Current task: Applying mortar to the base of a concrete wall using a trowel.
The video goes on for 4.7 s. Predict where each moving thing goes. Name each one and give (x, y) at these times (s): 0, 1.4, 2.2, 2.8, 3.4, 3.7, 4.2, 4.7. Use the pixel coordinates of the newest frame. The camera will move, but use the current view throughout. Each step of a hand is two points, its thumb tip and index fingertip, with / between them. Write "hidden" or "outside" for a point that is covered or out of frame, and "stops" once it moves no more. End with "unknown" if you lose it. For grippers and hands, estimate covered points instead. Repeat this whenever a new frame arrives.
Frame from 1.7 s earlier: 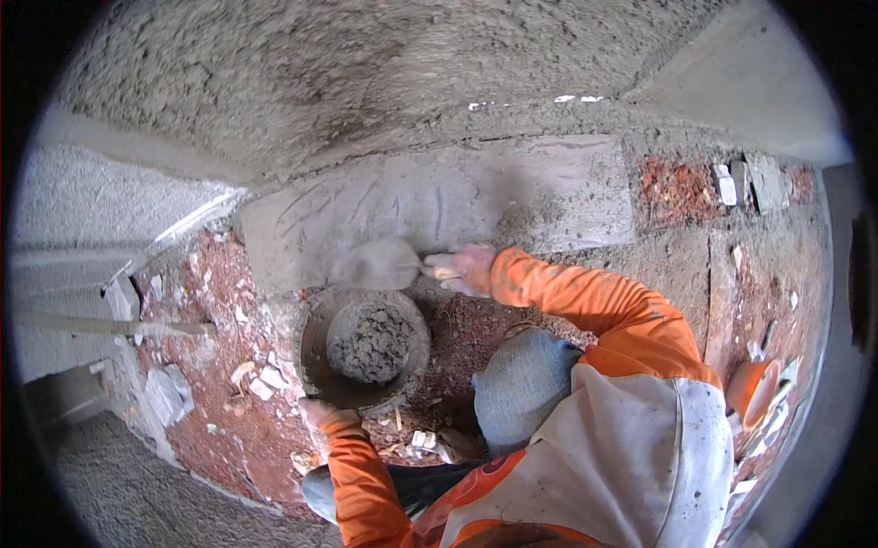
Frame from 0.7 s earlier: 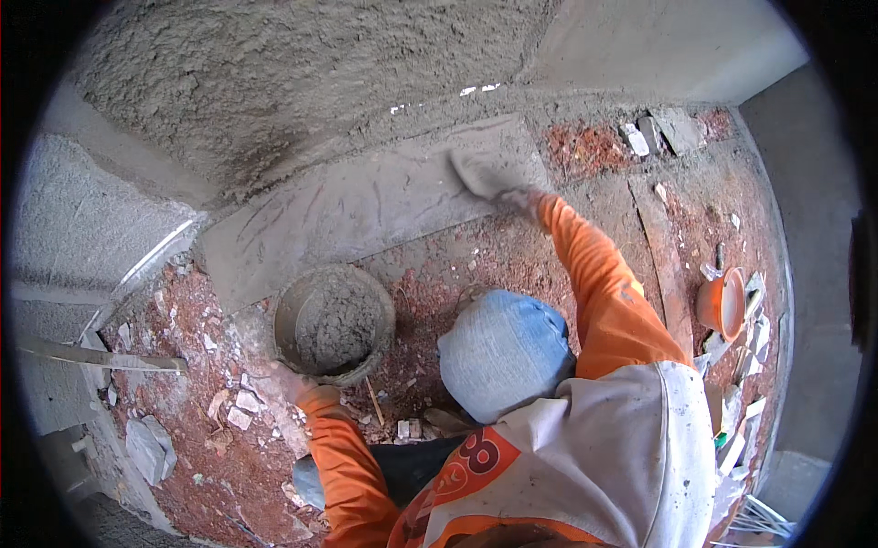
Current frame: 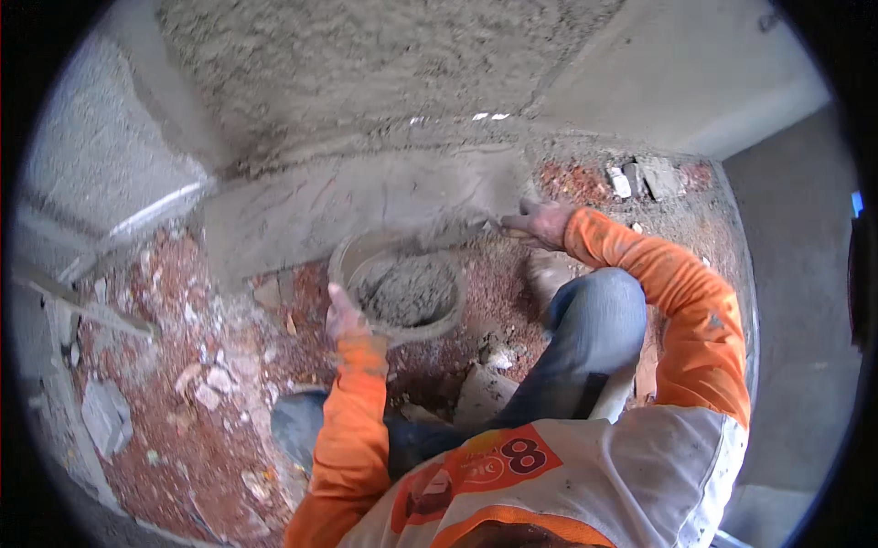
round mortar bucket: (398, 285) (481, 283) (490, 286) (486, 275) (482, 283) (487, 278) (487, 269) (479, 274)
wooden-handled steel trowel: (461, 226) (466, 231) (507, 225) (454, 249) (498, 296) (477, 243) (516, 265) (475, 255)
left hand: (332, 283)/(351, 292) (446, 334)/(430, 338) (472, 351)/(469, 339) (437, 316)/(443, 325) (430, 338)/(440, 340) (428, 323)/(440, 327) (419, 310)/(435, 314) (410, 309)/(427, 313)
right hand: (525, 232)/(511, 215) (501, 213)/(484, 218) (512, 244)/(511, 245) (488, 229)/(474, 228) (546, 278)/(533, 274) (508, 221)/(505, 214) (564, 247)/(556, 246) (526, 237)/(516, 228)

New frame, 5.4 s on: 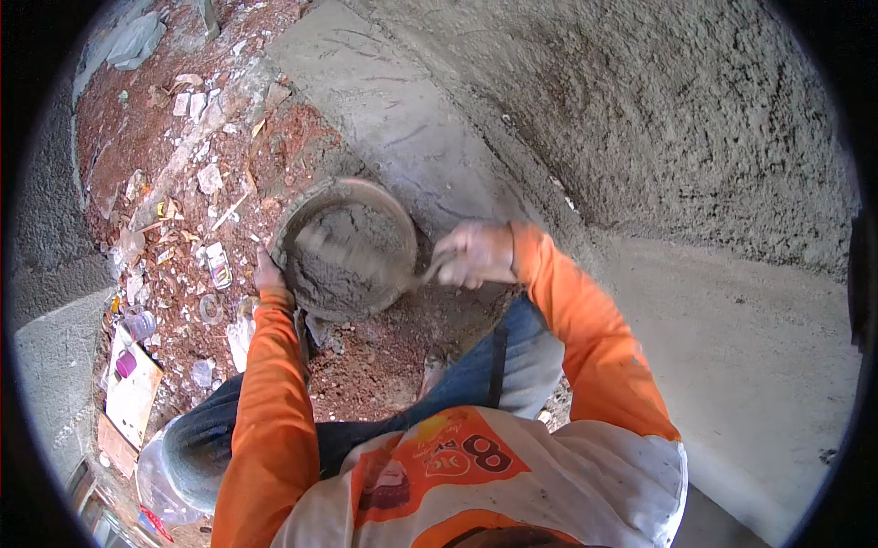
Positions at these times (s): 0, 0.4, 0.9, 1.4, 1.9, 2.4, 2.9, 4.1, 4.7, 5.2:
round mortar bucket: (347, 249) (370, 230) (385, 227) (380, 225) (368, 223) (384, 222) (393, 225) (375, 224) (403, 226) (400, 229)
wooden-handled steel trowel: (359, 255) (475, 229) (392, 244) (421, 216) (367, 291) (480, 199) (398, 249) (593, 301) (514, 146) (577, 232)
left hand: (256, 241)/(277, 248) (290, 186)/(294, 211) (311, 171)/(320, 191) (298, 173)/(307, 194) (286, 181)/(286, 208) (310, 164)/(311, 183) (328, 166)/(336, 185) (298, 171)/(301, 197) (336, 192)/(333, 202) (333, 191)/(326, 202)
right hand: (446, 265)/(446, 264) (497, 254)/(498, 253) (433, 281)/(433, 267) (456, 253)/(468, 246) (447, 289)/(455, 286) (499, 253)/(502, 256) (438, 291)/(436, 272) (597, 317)/(592, 315) (509, 188)/(517, 176) (574, 274)/(580, 270)

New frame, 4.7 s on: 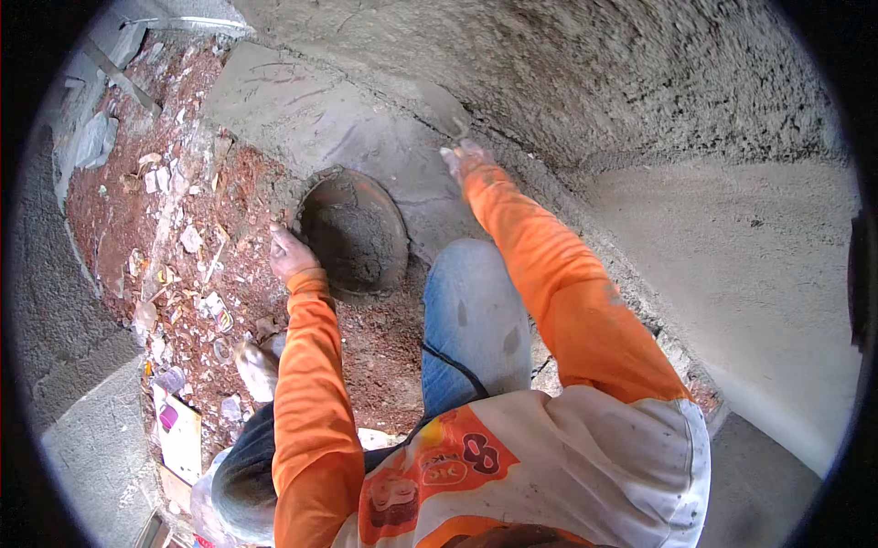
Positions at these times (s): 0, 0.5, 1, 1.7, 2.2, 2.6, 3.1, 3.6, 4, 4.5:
round mortar bucket: (351, 233) (349, 238) (344, 238) (328, 253) (310, 266) (307, 264) (310, 259) (325, 255) stops
wooden-handled steel trowel: (444, 114) (552, 183) (581, 187) (507, 180) (342, 271) (360, 245) (360, 234) (347, 67) (442, 109) (377, 223)
left hand: (273, 224)/(282, 231) (268, 225)/(276, 233) (270, 212)/(284, 219) (264, 231)/(281, 232) (263, 248)/(283, 250) (253, 248)/(275, 248) (254, 255)/(278, 265) (263, 262)/(286, 269) (258, 259)/(280, 264) (272, 243)/(292, 248)
right hand: (450, 160)/(461, 144) (560, 231)/(570, 225) (586, 269)/(599, 250) (532, 245)/(538, 221) (363, 309)/(370, 294) (396, 290)/(409, 275) (424, 250)/(426, 234) (357, 113)/(361, 108) (453, 159)/(463, 142) (428, 254)/(438, 241)

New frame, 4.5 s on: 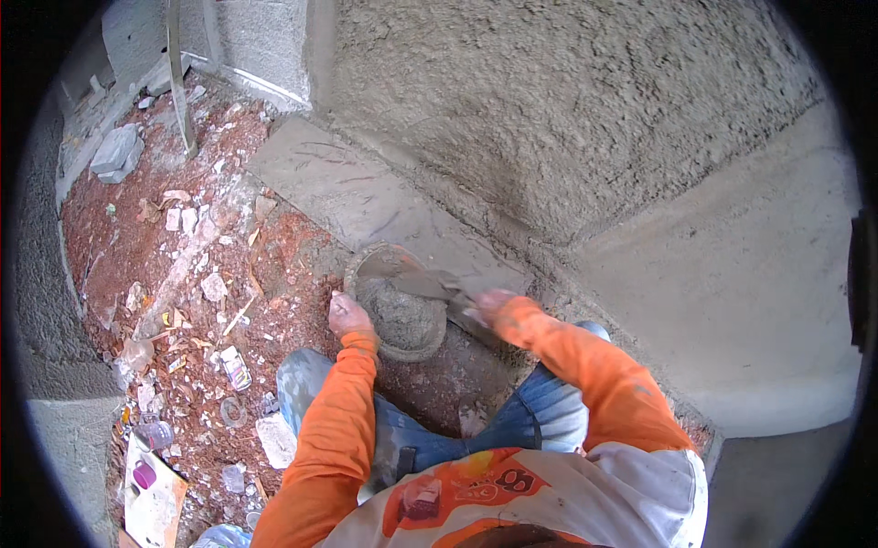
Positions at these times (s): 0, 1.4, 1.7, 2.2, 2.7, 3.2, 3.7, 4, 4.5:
round mortar bucket: (397, 301) (352, 317) stops
wooden-handled steel trowel: (428, 286) (374, 301) (373, 294) (344, 284) (343, 281) (355, 280) (349, 272) (346, 267) (352, 280)
left hand: (336, 290)/(348, 302) (293, 339)/(265, 346) (316, 436)/(279, 437) (390, 502)/(388, 500) outside outside/(536, 547) outside outside outside
right hand: (474, 308)/(477, 301) (427, 336)/(413, 322) (418, 312)/(410, 299) (351, 295)/(347, 283) (337, 296)/(332, 284) (341, 293)/(335, 281) (373, 288)/(368, 274) (380, 277)/(376, 262) (377, 276)/(371, 262)

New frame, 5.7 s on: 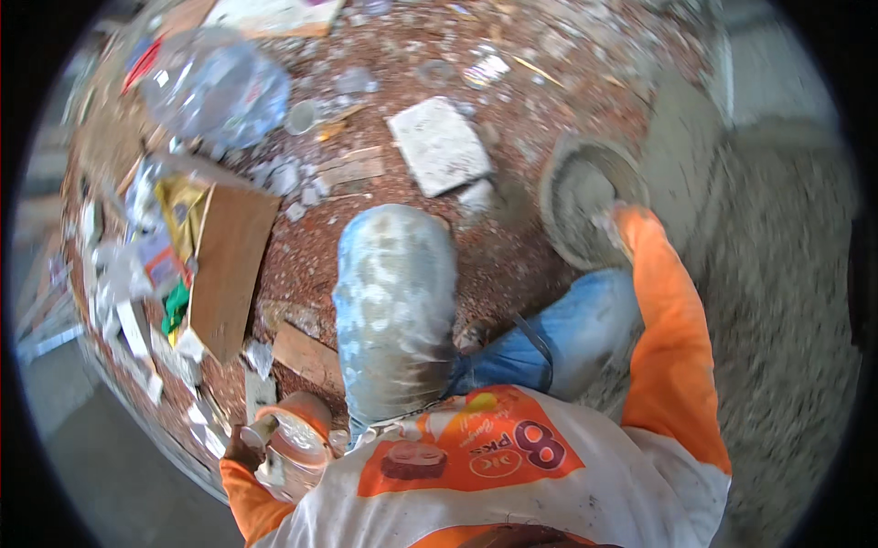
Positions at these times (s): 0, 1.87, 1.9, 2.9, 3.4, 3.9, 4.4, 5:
round mortar bucket: (594, 201) (594, 201) (594, 201) (594, 201) (592, 205) (592, 222) (597, 221) (599, 232)
wooden-handled steel trowel: (593, 192) (630, 204) (630, 203) (630, 188) (623, 222) (607, 256) (580, 213) (618, 253)
small clear plastic cup: (259, 432) (308, 211) (288, 237) hidden hidden hidden hidden hidden
left hand: (241, 421)/(263, 423) (301, 170)/(332, 180) (271, 208)/(299, 217) (413, 116)/(402, 97) (562, 128)/(557, 140) (595, 151)/(571, 176) (584, 149)/(566, 177) (600, 156)/(579, 181)
right hand: (608, 227)/(614, 217) (649, 267)/(653, 250) (651, 266)/(652, 246) (641, 237)/(643, 232) (646, 265)/(647, 269) (598, 293)/(600, 294) (563, 249)/(551, 239) (616, 288)/(623, 276)

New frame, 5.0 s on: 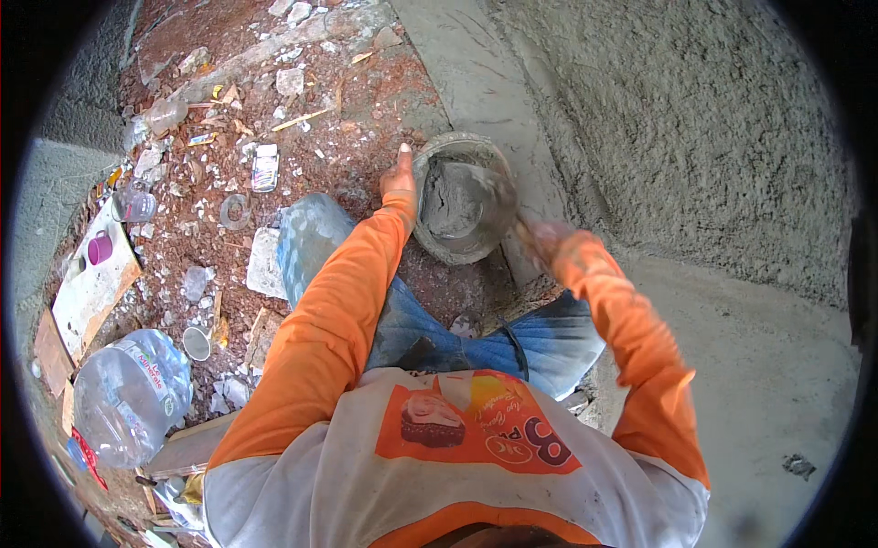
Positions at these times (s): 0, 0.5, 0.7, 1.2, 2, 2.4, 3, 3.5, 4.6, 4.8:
wooden-handled steel trowel: (491, 203) (480, 218) (451, 217) (485, 197) (476, 215) (478, 214) (464, 226) (450, 218) (474, 213) (461, 219)
right hand: (515, 231)/(512, 213) (490, 235)/(489, 229) (466, 255)/(456, 257) (503, 251)/(493, 232) (476, 239)/(476, 238) (496, 245)/(494, 240) (476, 260)/(475, 260) (458, 254)/(458, 250) (482, 254)/(481, 244) (475, 250)/(476, 240)

